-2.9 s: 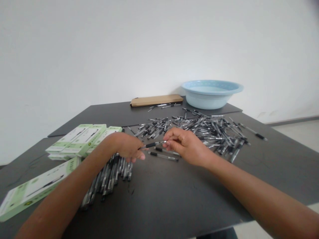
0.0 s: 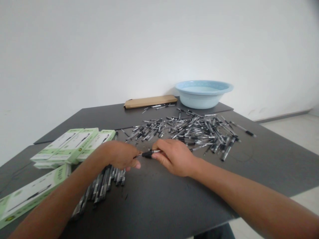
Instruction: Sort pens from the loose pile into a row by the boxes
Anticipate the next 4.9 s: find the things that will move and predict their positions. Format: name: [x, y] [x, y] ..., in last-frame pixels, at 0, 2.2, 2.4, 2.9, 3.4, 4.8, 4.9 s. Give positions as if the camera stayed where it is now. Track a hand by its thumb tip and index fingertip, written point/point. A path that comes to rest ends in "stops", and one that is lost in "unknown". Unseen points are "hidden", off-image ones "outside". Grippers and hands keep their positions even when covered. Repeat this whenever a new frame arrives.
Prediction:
right hand: [153, 156]/[155, 154] [169, 130]/[167, 123] [199, 103]/[198, 104] [204, 117]/[201, 116] [205, 119]/[204, 118] [165, 138]/[166, 136] [163, 141]/[162, 138]

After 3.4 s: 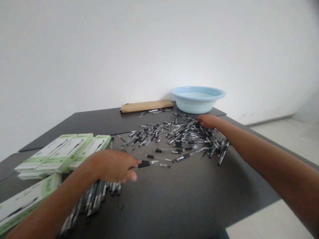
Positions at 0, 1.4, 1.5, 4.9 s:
clear pen with black grip: [143, 165] [142, 157] [142, 157] [132, 176]
left hand: [134, 176]/[133, 176] [134, 171]/[127, 180] [134, 170]/[128, 179] [139, 171]/[138, 139]
right hand: [201, 123]/[199, 123] [163, 144]/[164, 141] [161, 147]/[160, 144] [143, 172]/[139, 165]

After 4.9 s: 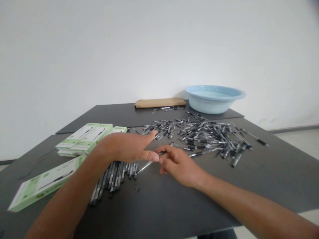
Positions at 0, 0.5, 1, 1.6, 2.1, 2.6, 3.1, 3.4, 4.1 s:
clear pen with black grip: hidden hidden hidden [165, 150] [175, 132] [170, 139] [162, 142] [159, 142] [155, 142]
left hand: [157, 158]/[154, 131] [154, 161]/[154, 134] [152, 161]/[153, 136] [155, 167]/[157, 143] [155, 159]/[155, 137] [167, 158]/[170, 141] [160, 153]/[161, 138] [157, 153]/[156, 136] [152, 152]/[153, 136]

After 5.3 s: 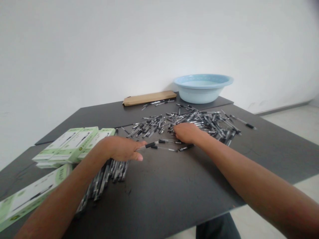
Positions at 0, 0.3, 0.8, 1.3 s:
thin pen ink refill: hidden [172, 131] [176, 117] [166, 128]
right hand: [178, 133]/[177, 133] [175, 134]/[175, 134] [177, 112]/[175, 107] [174, 116]/[177, 115]

